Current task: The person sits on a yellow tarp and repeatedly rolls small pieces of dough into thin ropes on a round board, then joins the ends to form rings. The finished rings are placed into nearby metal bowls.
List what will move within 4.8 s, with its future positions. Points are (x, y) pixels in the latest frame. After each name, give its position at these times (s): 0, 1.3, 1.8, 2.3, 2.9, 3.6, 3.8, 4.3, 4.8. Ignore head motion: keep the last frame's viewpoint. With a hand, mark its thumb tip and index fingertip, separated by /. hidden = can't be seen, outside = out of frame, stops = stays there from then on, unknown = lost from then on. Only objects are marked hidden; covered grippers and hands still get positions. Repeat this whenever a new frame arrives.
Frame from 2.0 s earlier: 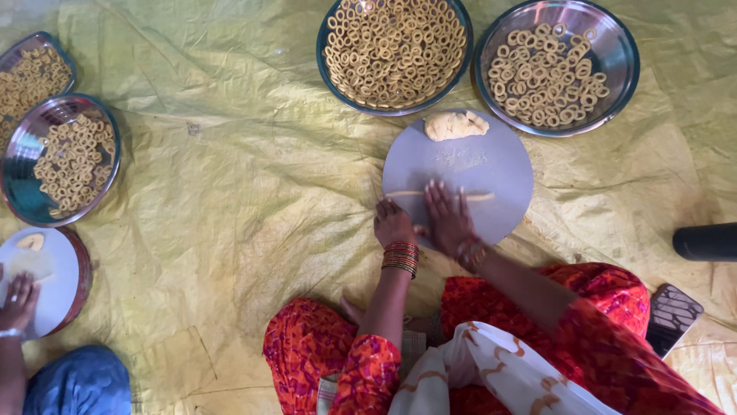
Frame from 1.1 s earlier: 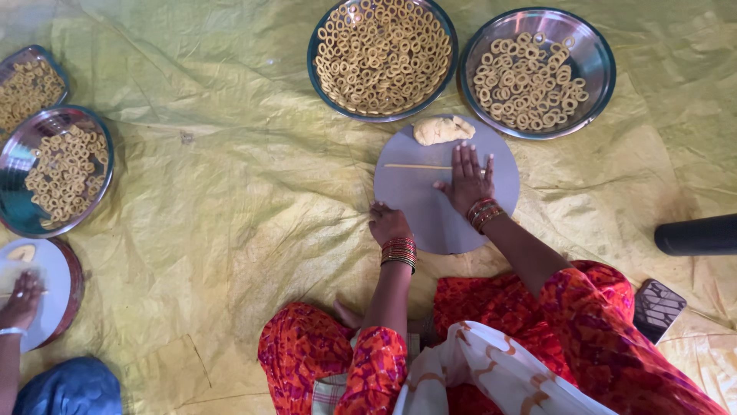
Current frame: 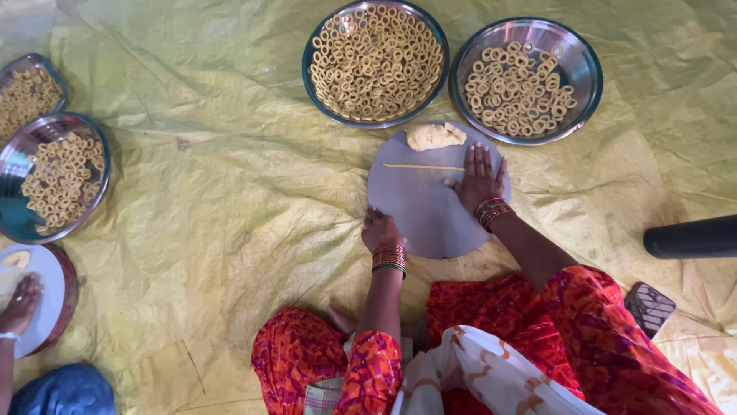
long thin dough rope: (436, 167) (435, 175) (440, 183) (439, 186) (441, 181) (442, 201) (442, 187) (442, 189) (441, 199)
left hand: (405, 239)/(372, 206) (401, 240)/(371, 205) (390, 230)/(370, 206) (391, 226)/(369, 203) (386, 221)/(373, 207) (400, 235)/(371, 202) stops
right hand: (444, 180)/(471, 148) (437, 201)/(459, 164) (453, 199)/(478, 164) (458, 208)/(484, 172) (463, 199)/(494, 164) (455, 254)/(475, 214) (452, 195)/(484, 164) (456, 200)/(486, 169) (462, 220)/(489, 185)

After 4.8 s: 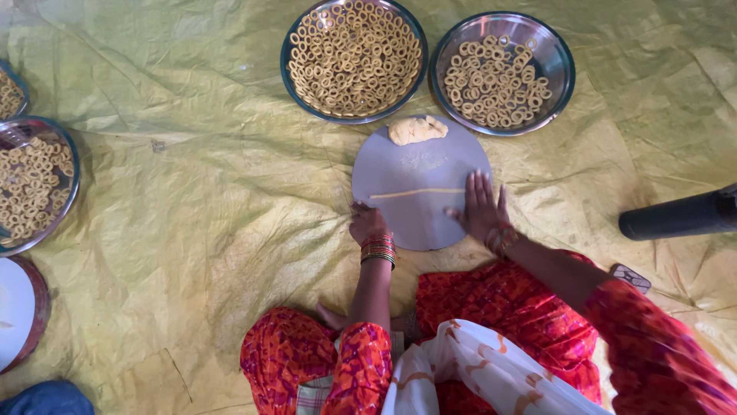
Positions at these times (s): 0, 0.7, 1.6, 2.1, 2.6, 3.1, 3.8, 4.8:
long thin dough rope: (427, 190) (435, 165) (449, 158) (446, 160) (457, 162) (461, 165) (453, 163) (436, 176)
left hand: (389, 232)/(355, 199) (383, 211)/(370, 207) (405, 179)/(401, 177) (403, 168)/(402, 163) (408, 169)/(404, 166) (408, 182)/(408, 177) (412, 183)/(411, 170) (407, 167)/(412, 155)
right hand: (449, 210)/(473, 175) (497, 157)/(514, 144) (422, 191)/(426, 154) (426, 180)/(424, 164) (424, 174)/(422, 165) (426, 175)/(424, 160) (434, 170)/(427, 156) (467, 149)/(460, 135)

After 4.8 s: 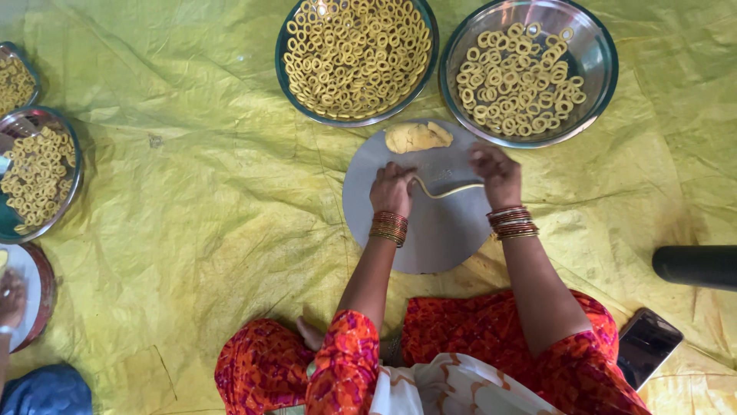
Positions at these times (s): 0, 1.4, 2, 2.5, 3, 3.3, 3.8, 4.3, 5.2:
long thin dough rope: (443, 194) (427, 187) (438, 190) (438, 188) (438, 188) (433, 183) (424, 174) (445, 191) (435, 192)
left hand: (411, 182)/(416, 169) (419, 186)/(420, 181) (420, 191)/(423, 186) (423, 195)/(423, 188) (422, 193)/(423, 184) (423, 190)/(426, 176) (424, 191)/(426, 181) (415, 186)/(425, 168) (421, 192)/(416, 185)
right hand: (485, 161)/(476, 144) (431, 190)/(432, 183) (432, 193)/(433, 181) (436, 190)/(435, 180) (441, 183)/(437, 168) (443, 185)/(433, 186) (446, 191)/(436, 185) (515, 145)/(507, 133) (447, 199)/(442, 188)

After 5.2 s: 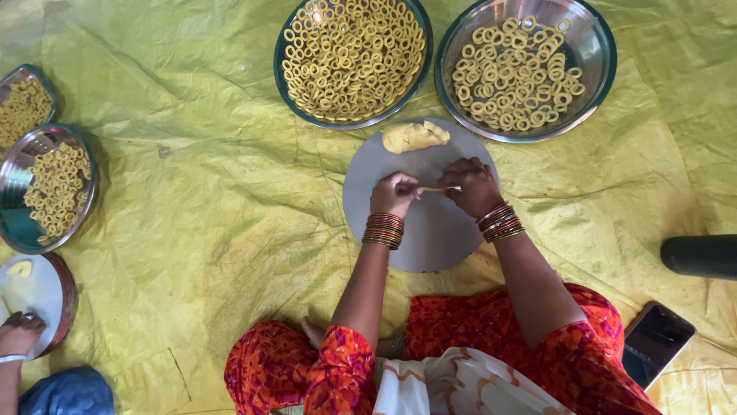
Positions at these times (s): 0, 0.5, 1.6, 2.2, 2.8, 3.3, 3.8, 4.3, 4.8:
long thin dough rope: (435, 189) (433, 180) (424, 192) (428, 189) (438, 177) stops
small dough ring: hidden hidden hidden hidden (423, 191) (422, 188) (422, 191) (438, 172) hidden
left hand: (422, 190)/(416, 183) (418, 198)/(419, 183) (414, 185)/(411, 176) (420, 186)/(418, 182) (421, 188)/(422, 179) (420, 187)/(422, 177) (415, 185)/(419, 175) (412, 183)/(416, 178) (426, 169)/(436, 157)
right hand: (447, 195)/(441, 184) (446, 183)/(443, 173) (433, 198)/(428, 190) (431, 192)/(425, 181) (439, 180)/(436, 169) (444, 180)/(438, 163) (444, 197)/(426, 181) (456, 173)/(447, 163) (479, 157)/(474, 145)

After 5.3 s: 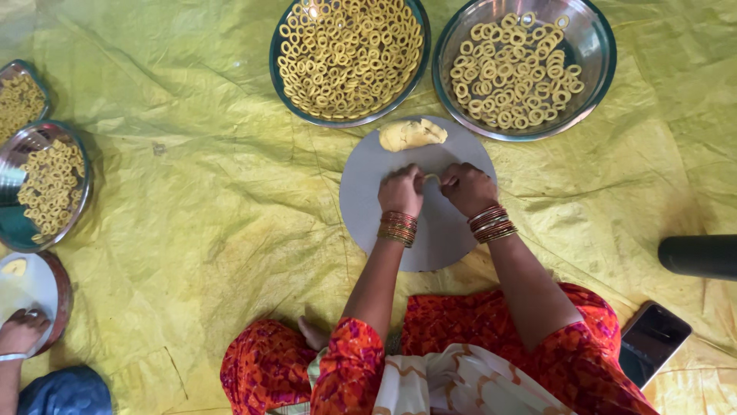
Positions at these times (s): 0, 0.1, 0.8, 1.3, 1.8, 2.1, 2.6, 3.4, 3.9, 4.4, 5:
long thin dough rope: (432, 176) (432, 176) (413, 190) (419, 192) hidden hidden hidden hidden hidden hidden hidden
short dough piece: hidden hidden hidden hidden hidden hidden hidden hidden hidden (436, 133) (437, 207)
left hand: (418, 183)/(417, 177) (422, 184)/(418, 180) (413, 182)/(412, 177) (417, 190)/(420, 182) (419, 192)/(422, 181) (421, 191)/(424, 179) (416, 194)/(413, 183) (430, 257)/(398, 194) (428, 256)/(396, 192) (421, 255)/(387, 190) (407, 263)/(394, 193)
right hand: (442, 186)/(445, 181) (445, 182)/(447, 178) (424, 194)/(419, 183) (428, 190)/(424, 172) (442, 181)/(434, 171) (444, 179)/(433, 168) (447, 175)/(439, 170) (472, 147)/(474, 124) (456, 149)/(447, 134) (429, 131)/(473, 98) (438, 214)/(439, 204)

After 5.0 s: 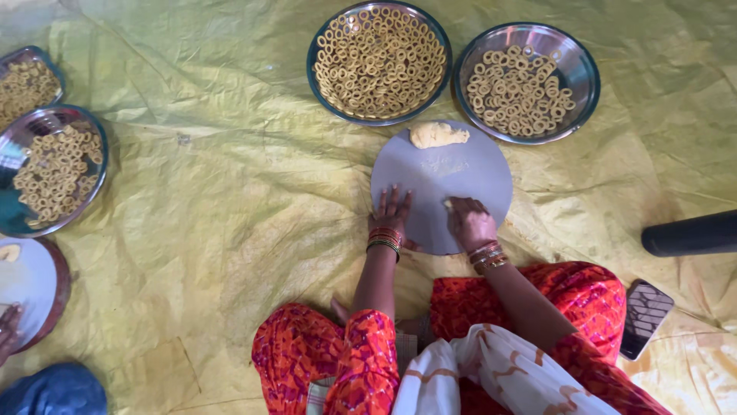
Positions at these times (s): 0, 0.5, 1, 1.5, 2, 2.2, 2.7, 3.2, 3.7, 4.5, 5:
short dough piece: (448, 204) (450, 196) (452, 188) (457, 219) (453, 218) (452, 218) (448, 218) (452, 201) (460, 183) (458, 204) (461, 189)
left hand: (418, 254)/(410, 191) (405, 230)/(396, 198) (401, 228)/(389, 204) (394, 229)/(392, 211) (396, 223)/(396, 211) (398, 225)/(396, 205) (393, 218)/(393, 209) (392, 219)/(393, 208) (394, 218)/(394, 211) (395, 221)/(396, 213) (395, 215)/(397, 208)
right hand: (451, 209)/(447, 203) (453, 167)/(490, 141) (438, 195)/(471, 162) (426, 255)/(451, 218) (419, 217)/(445, 185) (420, 225)/(441, 190) (410, 248)/(434, 210) (424, 211)/(457, 183) (440, 178)/(477, 152) (414, 209)/(439, 174) (424, 184)/(454, 153)

